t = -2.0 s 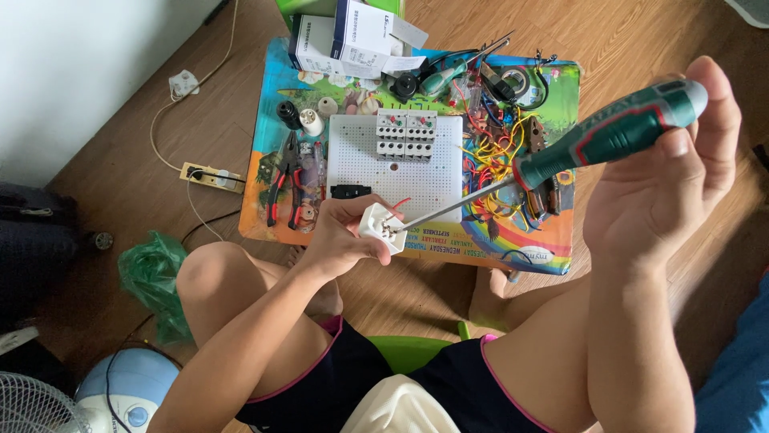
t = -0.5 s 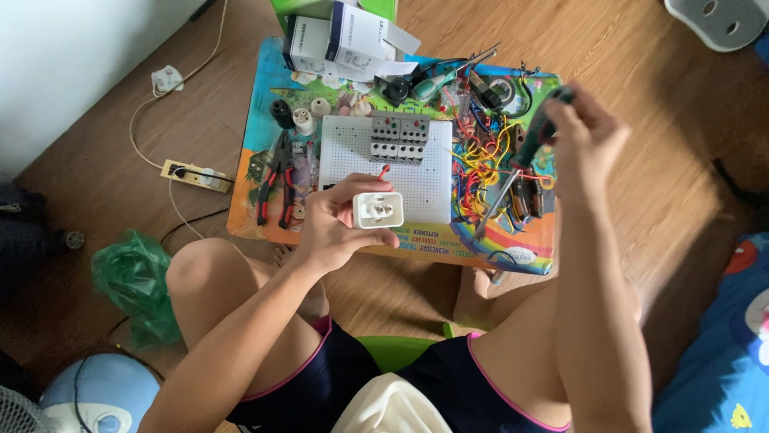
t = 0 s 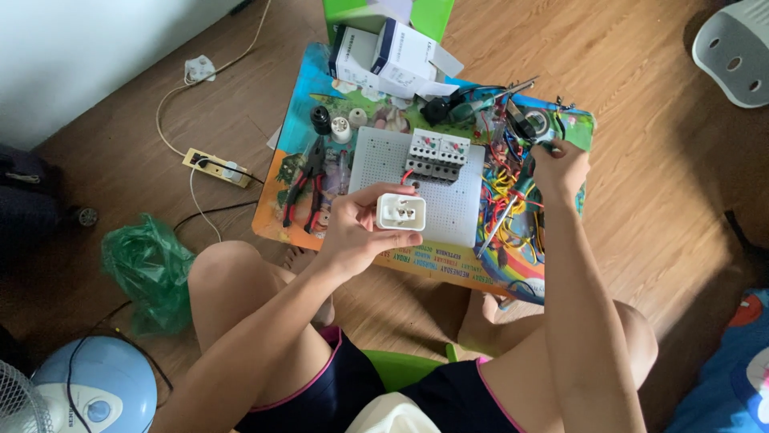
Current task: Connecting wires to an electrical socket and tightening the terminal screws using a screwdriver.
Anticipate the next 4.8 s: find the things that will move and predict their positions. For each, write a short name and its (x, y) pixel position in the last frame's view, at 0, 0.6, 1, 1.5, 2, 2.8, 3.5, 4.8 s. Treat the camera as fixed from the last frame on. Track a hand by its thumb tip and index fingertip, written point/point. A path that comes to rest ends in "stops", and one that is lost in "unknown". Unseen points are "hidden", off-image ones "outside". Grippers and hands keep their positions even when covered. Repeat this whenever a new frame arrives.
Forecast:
white electrical socket: (401, 213) (410, 210) (413, 211) (426, 217) (456, 202) (446, 208) (442, 213) (436, 221)
short red wire: (406, 178) (414, 177) (415, 185) (424, 185) (385, 170) (392, 182) (378, 183) (399, 229)
left hand: (420, 245)/(413, 194) (430, 240)/(421, 191) (431, 242)/(423, 198) (437, 238)/(437, 195) (392, 193)/(400, 178) (391, 198)/(393, 170) (381, 194)/(388, 181) (409, 231)/(416, 231)
right hand: (533, 152)/(548, 144) (511, 151)/(526, 137) (422, 251)/(436, 198) (432, 239)/(440, 205) (458, 229)/(476, 197) (447, 234)/(465, 201) (440, 238)/(460, 203) (435, 246)/(456, 211)

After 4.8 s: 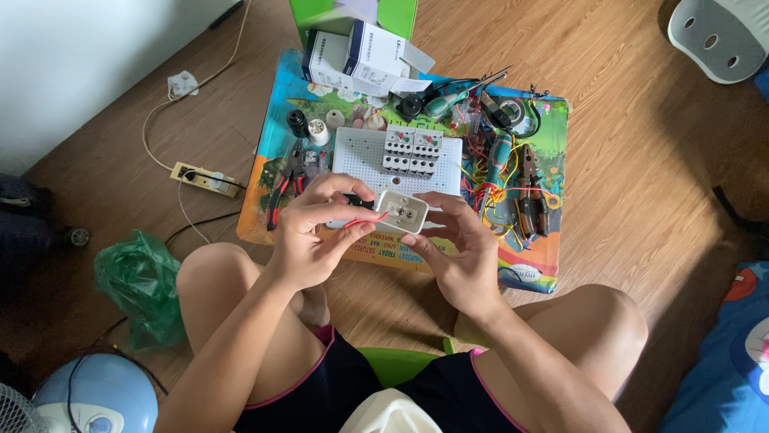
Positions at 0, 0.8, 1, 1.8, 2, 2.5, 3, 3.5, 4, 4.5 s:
short red wire: (362, 221) (372, 229) (373, 231) (387, 219) (390, 219) (375, 231) (383, 227) stops
left hand: (372, 223)/(378, 222) (382, 229)/(388, 229) (381, 231)/(389, 231) (366, 221)/(385, 229) (368, 222)/(386, 231) (381, 229)/(387, 234) (379, 226)/(384, 231) (383, 224)/(390, 225) (384, 226)/(392, 228) (382, 232)/(381, 229)

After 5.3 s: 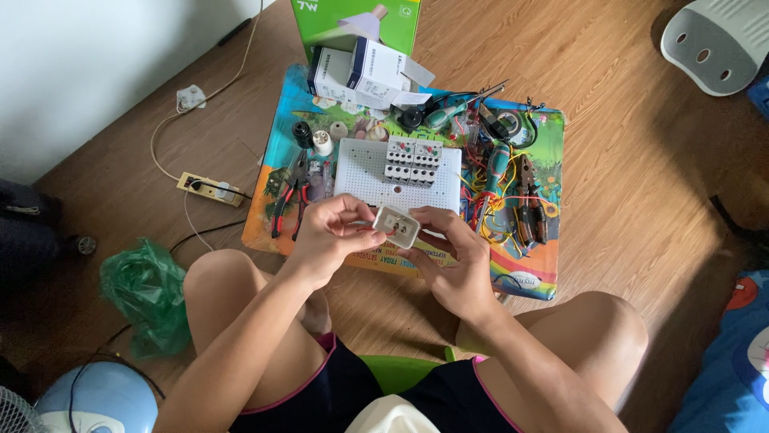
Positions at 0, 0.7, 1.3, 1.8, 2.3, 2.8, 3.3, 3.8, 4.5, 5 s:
large green and red screwdriver: (494, 184) (494, 184) (488, 178) (502, 169) (528, 227) (486, 223) (485, 223) (472, 220) (444, 201) (450, 204)
white electrical socket: (396, 227) (393, 221) (385, 208) (383, 202) (389, 206) (394, 212) (394, 210) (386, 199) (342, 170) (340, 169)
short red wire: (364, 227) (364, 220) (359, 213) (359, 204) (362, 210) (367, 213) (365, 213) (359, 208) (332, 192) (330, 192)
left hand: (381, 237)/(375, 218) (388, 226)/(389, 202) (382, 216)/(373, 196) (380, 211)/(373, 190) (385, 212)/(384, 196) (389, 216)/(387, 200) (389, 214)/(388, 200) (383, 208)/(380, 188) (346, 184)/(331, 162) (344, 187)/(331, 160)
right hand: (400, 250)/(417, 219) (391, 245)/(409, 213) (476, 183)/(503, 171) (498, 168)/(541, 116) (525, 238)/(604, 249) (486, 229)/(585, 251) (483, 224)/(584, 252) (472, 227)/(576, 247) (474, 231)/(524, 203) (482, 223)/(514, 181)

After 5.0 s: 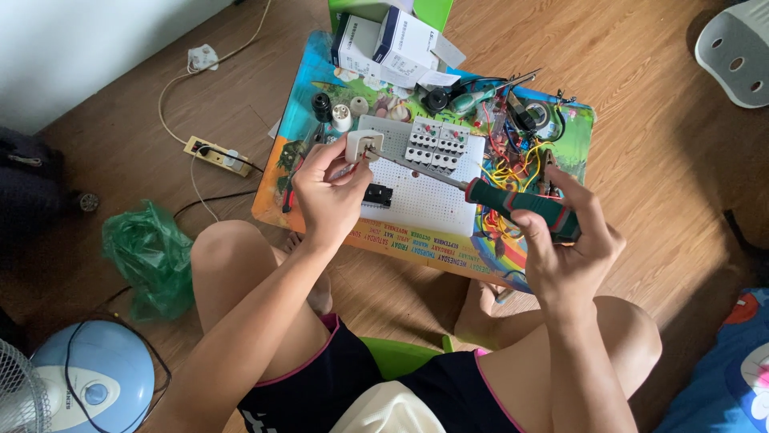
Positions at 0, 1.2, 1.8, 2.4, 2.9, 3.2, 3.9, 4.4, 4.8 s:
left hand: (367, 166)/(356, 136) (372, 172)/(361, 141) (374, 174)/(366, 143) (375, 173)/(366, 142) (377, 175)/(369, 146) (372, 173)/(365, 144) (376, 175)/(369, 147) (375, 174)/(367, 144) (374, 174)/(363, 145)
right hand: (517, 217)/(554, 176) (534, 215)/(568, 182) (548, 201)/(559, 189) (534, 216)/(560, 188) (552, 202)/(551, 199) (544, 219)/(569, 167) (545, 203)/(560, 188) (554, 212)/(558, 174) (536, 221)/(556, 193)

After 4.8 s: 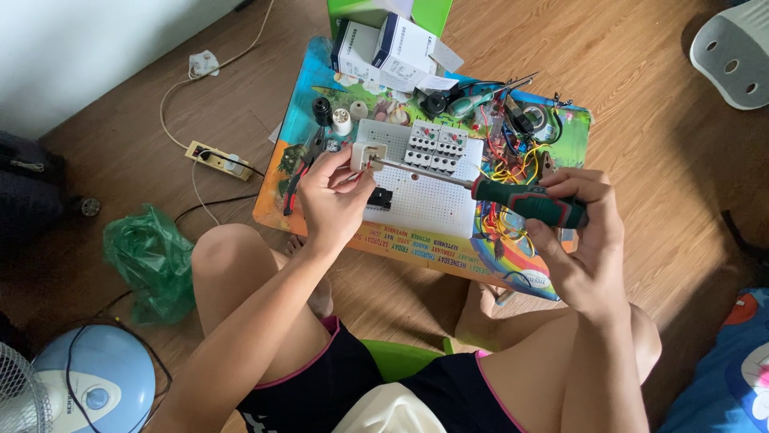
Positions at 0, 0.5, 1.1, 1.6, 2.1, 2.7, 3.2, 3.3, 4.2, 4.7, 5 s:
right hand: (533, 221)/(553, 193) (550, 202)/(558, 193) (547, 226)/(582, 189) (549, 218)/(567, 187) (560, 200)/(552, 206) (540, 224)/(564, 189) (545, 209)/(563, 193) (545, 207)/(562, 195) (523, 226)/(551, 188) (527, 218)/(553, 196) (545, 210)/(553, 208)

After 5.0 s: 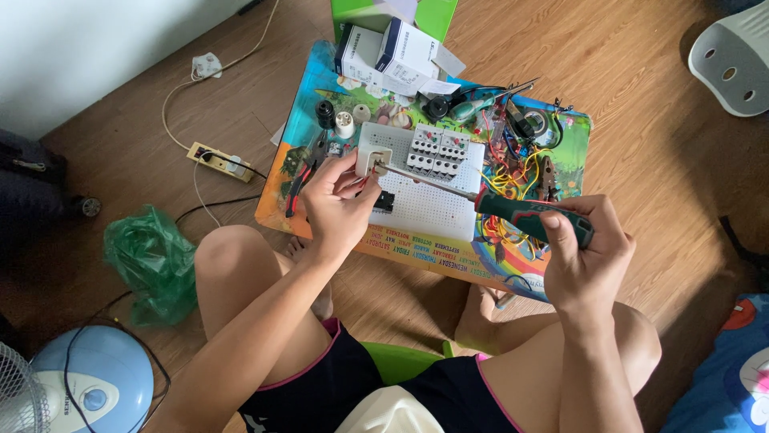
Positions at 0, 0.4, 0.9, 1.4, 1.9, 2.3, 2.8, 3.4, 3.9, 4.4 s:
right hand: (548, 214)/(556, 212) (542, 237)/(563, 196) (541, 235)/(555, 203) (555, 216)/(544, 212) (539, 237)/(565, 197) (538, 232)/(557, 200) (560, 215)/(554, 216) (538, 231)/(568, 195) (545, 225)/(560, 201) (561, 212)/(552, 209)

